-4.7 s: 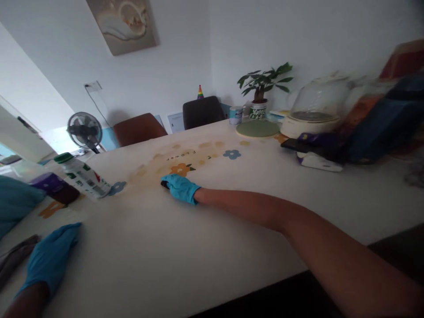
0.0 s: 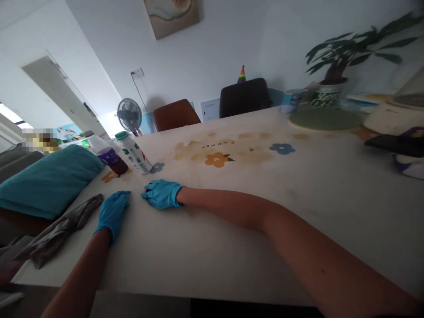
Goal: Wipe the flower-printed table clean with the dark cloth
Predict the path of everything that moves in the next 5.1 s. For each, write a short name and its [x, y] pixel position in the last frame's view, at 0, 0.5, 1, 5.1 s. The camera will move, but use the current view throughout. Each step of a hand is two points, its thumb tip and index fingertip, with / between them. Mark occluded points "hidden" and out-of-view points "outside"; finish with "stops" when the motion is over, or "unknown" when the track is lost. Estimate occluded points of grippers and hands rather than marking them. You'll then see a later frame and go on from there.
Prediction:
small dark cloth: [146, 193] [180, 215] [176, 170] [136, 178]
right hand: [147, 201]/[141, 196] [182, 231]/[171, 223] [176, 175]/[172, 172] [135, 180]/[133, 179]

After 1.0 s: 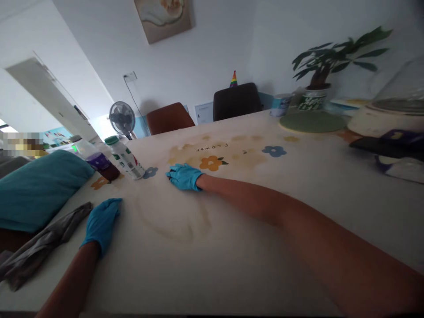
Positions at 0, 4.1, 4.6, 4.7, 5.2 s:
small dark cloth: [170, 174] [128, 184] [129, 195] [130, 197] [131, 210]
left hand: [114, 206]/[120, 203] [106, 204]/[112, 197] [96, 205]/[101, 200] stops
right hand: [170, 180]/[166, 176] [126, 186]/[125, 185] unknown

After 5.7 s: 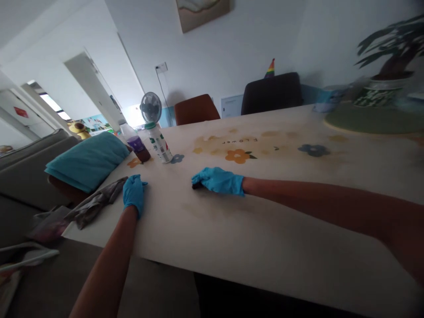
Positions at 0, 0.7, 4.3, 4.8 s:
small dark cloth: [197, 185] [175, 174] [306, 173] [275, 185]
right hand: [202, 184]/[190, 186] [179, 176]/[171, 177] [309, 177]/[291, 168] [257, 195]/[247, 186]

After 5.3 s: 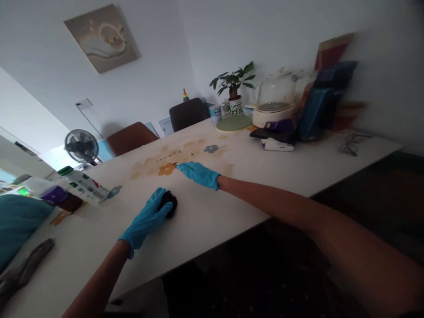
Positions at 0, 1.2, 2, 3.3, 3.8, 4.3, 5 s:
small dark cloth: [169, 203] [209, 144] [217, 146] [198, 145] [194, 173] [177, 166] [144, 178]
left hand: [168, 204]/[163, 190] [209, 146]/[210, 144] [218, 147]/[220, 147] [200, 144]/[199, 146] [195, 175]/[196, 171] [177, 167]/[177, 167] [146, 177]/[147, 181]

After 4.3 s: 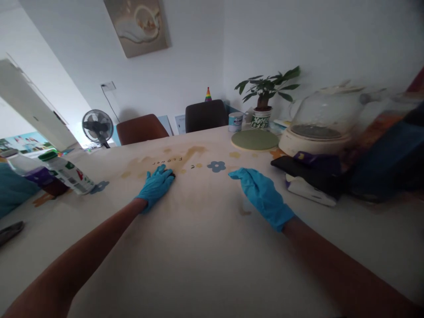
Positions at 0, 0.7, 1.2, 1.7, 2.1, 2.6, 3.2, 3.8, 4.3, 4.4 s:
small dark cloth: [172, 175] [134, 179] [179, 191] [216, 188] [157, 183] [110, 183] [135, 207] [207, 200] [235, 176] [238, 180]
left hand: [171, 177]/[173, 175] [135, 178]/[137, 182] [181, 195]/[181, 197] [220, 195]/[219, 191] [158, 187]/[161, 182] [113, 182]/[113, 183] [134, 212]/[140, 205] [210, 208]/[211, 196] [241, 180]/[242, 180] [243, 184]/[246, 186]
right hand: [240, 173]/[230, 176] [240, 174]/[232, 176] [233, 176]/[227, 179] [239, 174]/[232, 177] [238, 176]/[230, 179] [240, 176]/[231, 179] [238, 176]/[229, 179] [241, 168]/[234, 175] [245, 162]/[238, 171] [245, 161]/[239, 171]

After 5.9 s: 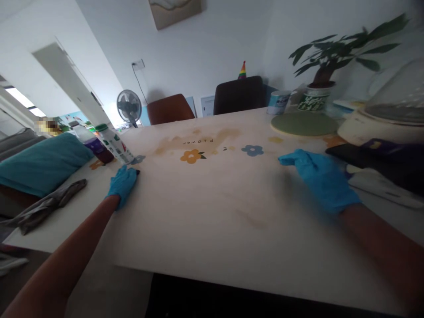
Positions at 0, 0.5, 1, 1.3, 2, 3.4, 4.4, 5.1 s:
small dark cloth: [137, 172] [145, 164] [218, 159] [242, 166] [150, 176] [286, 216] [218, 179] [152, 173]
left hand: [137, 172]/[138, 174] [145, 164]/[146, 168] [220, 161]/[219, 165] [244, 167]/[240, 171] [150, 178]/[152, 175] [282, 231]/[293, 221] [221, 183]/[221, 178] [153, 176]/[153, 171]
right hand: [294, 155]/[280, 163] [288, 158]/[274, 162] [288, 155]/[275, 162] [291, 156]/[277, 162] [289, 156]/[276, 164] [274, 158]/[270, 168] [278, 159]/[273, 169] [274, 159]/[269, 167]

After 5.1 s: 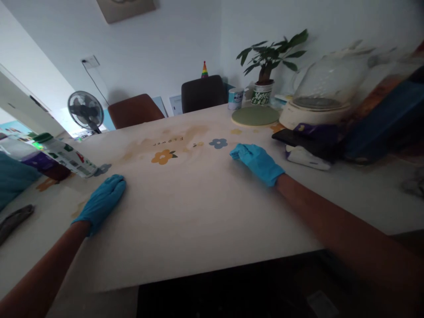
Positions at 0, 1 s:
small dark cloth: [122, 181] [197, 179]
left hand: [122, 183]/[124, 178] [198, 183]/[198, 176]

